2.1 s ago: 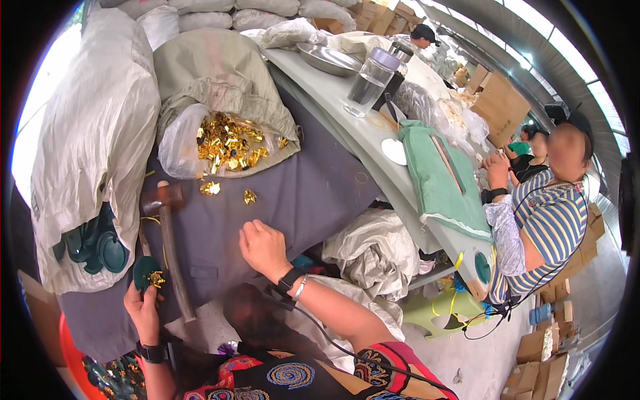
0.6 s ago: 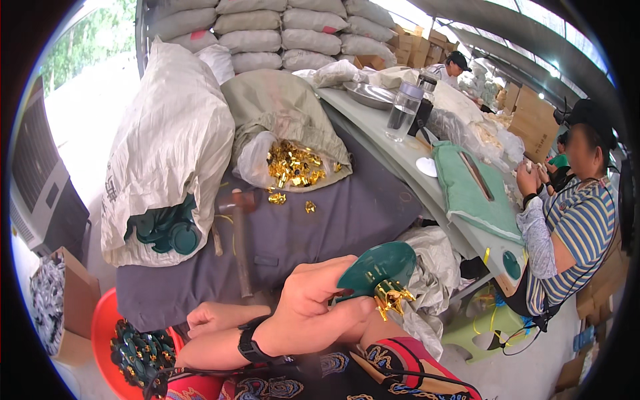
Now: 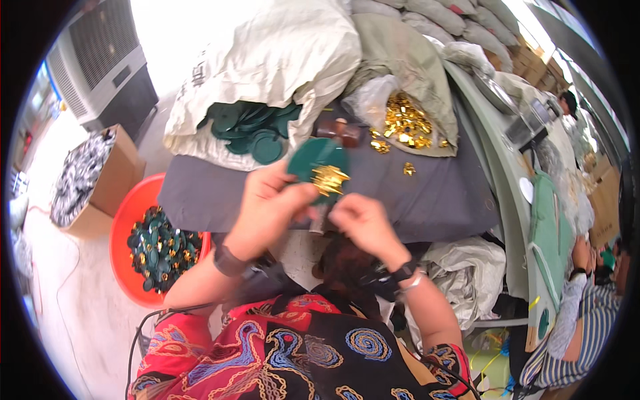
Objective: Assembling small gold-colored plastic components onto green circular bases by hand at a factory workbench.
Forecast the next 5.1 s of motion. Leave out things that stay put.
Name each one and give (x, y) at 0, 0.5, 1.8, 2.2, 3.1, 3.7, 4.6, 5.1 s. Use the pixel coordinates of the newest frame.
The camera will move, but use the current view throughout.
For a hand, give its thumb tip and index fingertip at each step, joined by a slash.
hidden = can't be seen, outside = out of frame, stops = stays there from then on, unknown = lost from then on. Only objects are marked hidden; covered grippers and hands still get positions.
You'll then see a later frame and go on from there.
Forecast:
green round base with gold ornament: (320, 170) (148, 218) hidden hidden hidden hidden hidden hidden
green round base: (266, 148) (266, 148) (310, 180) (337, 216) (333, 219) hidden hidden hidden
gold plastic component: (409, 169) hidden (370, 200) (351, 227) hidden hidden hidden hidden
green round base: hidden hidden (258, 148) (258, 148) (258, 148) (258, 148) (288, 156) (315, 217)
gold plastic component: (380, 146) (380, 146) (380, 146) (380, 146) (380, 146) (387, 147) (368, 199) (339, 223)
left hand: (310, 189)/(318, 174) (150, 221)/(150, 216) (309, 186)/(310, 194) (337, 231)/(343, 231) (323, 248)/(325, 235) (141, 211)/(130, 205) (285, 165)/(280, 167) (326, 232)/(328, 234)
right hand: (333, 214)/(336, 217) (406, 173)/(411, 161) (372, 205)/(369, 192) (351, 234)/(350, 215) (335, 230)/(331, 240) (386, 154)/(390, 141) (369, 204)/(364, 193) (341, 227)/(338, 213)

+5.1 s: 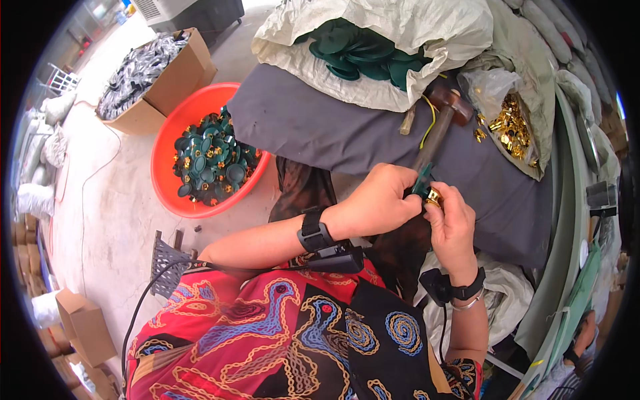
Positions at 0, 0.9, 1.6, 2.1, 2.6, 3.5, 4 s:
green round base: (422, 183) (205, 104) hidden hidden hidden hidden hidden
gold plastic component: (433, 197) (217, 103) hidden hidden hidden hidden hidden
green round base: hidden hidden hidden hidden (337, 81) (309, 88) (310, 89)
gold plastic component: hidden (484, 130) (473, 154) (463, 173) (465, 176) stops
left hand: (417, 201)/(416, 204) (207, 101)/(204, 100) (319, 79)/(334, 72) (327, 72)/(332, 69) (325, 88)/(336, 75) (303, 93)/(307, 81) (303, 93)/(306, 81)
right hand: (432, 202)/(435, 186) (477, 136)/(486, 129) (466, 177)/(466, 171) (462, 183)/(465, 175) (462, 186)/(470, 173) (466, 185)/(477, 173) (465, 187)/(476, 175)

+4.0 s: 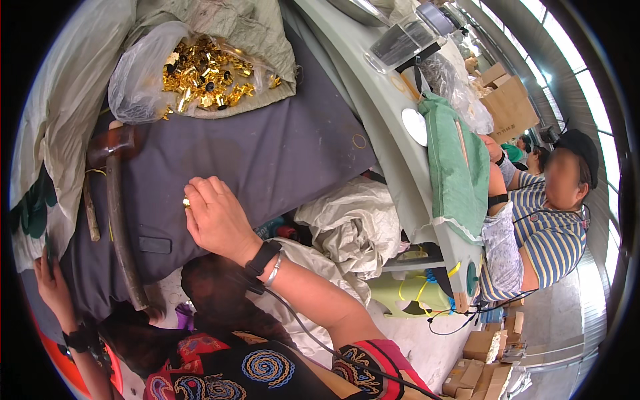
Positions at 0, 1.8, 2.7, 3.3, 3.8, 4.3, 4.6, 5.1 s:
green round base: (50, 250) (54, 244) (52, 245) (48, 251) (96, 279) (134, 308) (134, 302) (119, 277)
gold plastic component: (186, 202) (192, 194) (189, 201) (188, 198) (149, 277) (146, 311) (149, 310) (139, 282)
left hand: (50, 260)/(44, 247) (62, 265)/(56, 261) (56, 255)/(47, 239) (51, 259)/(45, 244) (106, 295)/(112, 292) (144, 322)/(143, 318) (158, 333)/(145, 325) (137, 301)/(143, 299)
right hand: (191, 211)/(190, 187) (193, 200)/(187, 183) (193, 206)/(191, 189) (188, 205)/(187, 197) (152, 287)/(137, 264) (154, 314)/(135, 306) (148, 319)/(144, 308) (143, 277)/(133, 260)

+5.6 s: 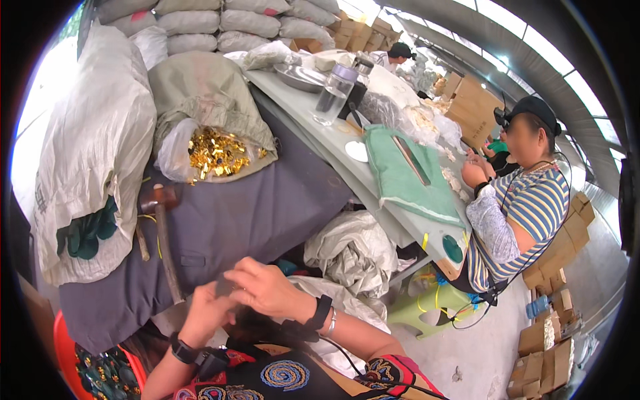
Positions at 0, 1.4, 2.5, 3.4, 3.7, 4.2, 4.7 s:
green round base: (225, 287) (198, 278) hidden (153, 277) (62, 355) hidden hidden
left hand: (232, 300)/(237, 296) (209, 291)/(215, 286) (191, 257)/(188, 269) (149, 279)/(158, 291) unknown
right hand: (233, 297)/(233, 277) (215, 291)/(210, 273) (198, 257)/(202, 257) (170, 290)/(169, 277) (194, 186)/(195, 179) (198, 177)/(195, 173) (223, 217)/(217, 208)

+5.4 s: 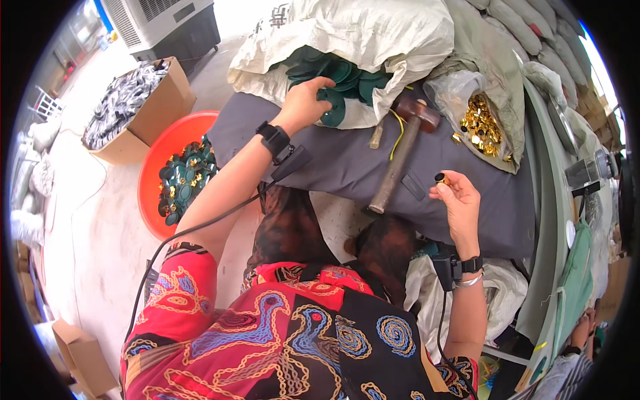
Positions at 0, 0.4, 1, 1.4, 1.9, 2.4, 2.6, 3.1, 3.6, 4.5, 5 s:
green round base: (329, 102) (321, 105) (304, 116) (368, 150) (406, 203) (403, 208) (363, 178) hidden hidden hidden hidden
gold plastic component: (441, 179) (439, 183) (452, 192) (454, 197) (418, 217) (401, 228) (371, 195) hidden hidden hidden hidden
green round base: hidden hidden hidden (325, 114) (325, 114) (325, 114) (325, 114) (325, 114) (340, 102) (344, 123) (396, 189)
gold plastic component: (457, 137) (457, 137) (457, 137) (457, 137) (457, 137) (457, 137) (457, 137) (458, 144) (456, 154) (446, 165) (409, 198)
left hand: (328, 106)/(331, 85) (317, 113)/(306, 99) (309, 117)/(302, 112) (363, 144)/(363, 142) (403, 214)/(401, 212) (388, 232)/(386, 227) (351, 195)/(350, 189) (203, 133)/(193, 120) (333, 114)/(322, 108) (347, 137)/(347, 136) (389, 202)/(388, 201)
right hand: (442, 187)/(443, 174) (437, 190)/(438, 176) (448, 192)/(451, 184) (452, 202)/(453, 189) (414, 223)/(418, 205) (405, 221)/(397, 222) (401, 193)/(391, 197) (458, 150)/(458, 137) (447, 156)/(454, 157) (440, 169)/(441, 161) (404, 205)/(407, 188)

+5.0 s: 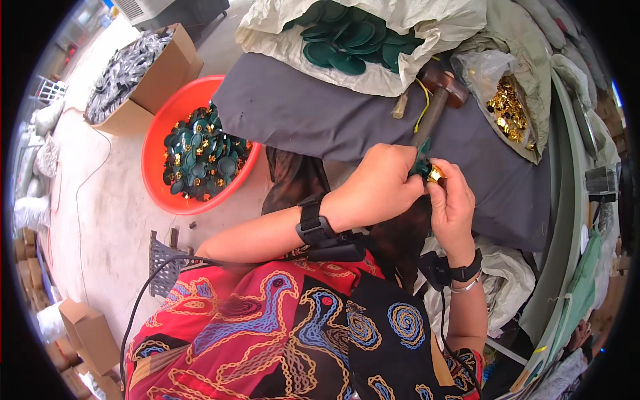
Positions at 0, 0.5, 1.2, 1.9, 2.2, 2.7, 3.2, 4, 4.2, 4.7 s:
green round base: hidden hidden hidden hidden hidden hidden (374, 99) (415, 162) (419, 162) (391, 166)
gold plastic component: hidden hidden hidden hidden hidden (481, 147) (470, 166) (431, 175) (428, 174) (402, 166)
left hand: (414, 176)/(412, 175) (409, 202)/(417, 188) (181, 110)/(162, 103) (334, 51)/(326, 29) (346, 58)/(335, 43) (341, 48)/(333, 41) (374, 105)/(374, 104) (410, 180)/(409, 178) (414, 179)/(405, 172) (386, 169)/(382, 163)
right hand: (430, 181)/(433, 162) (429, 183)/(418, 182) (501, 124)/(502, 116) (491, 130)/(497, 124) (489, 127)/(495, 122) (475, 149)/(479, 143) (464, 174)/(465, 162) (425, 182)/(431, 163) (423, 180)/(428, 161) (410, 162)/(404, 175)

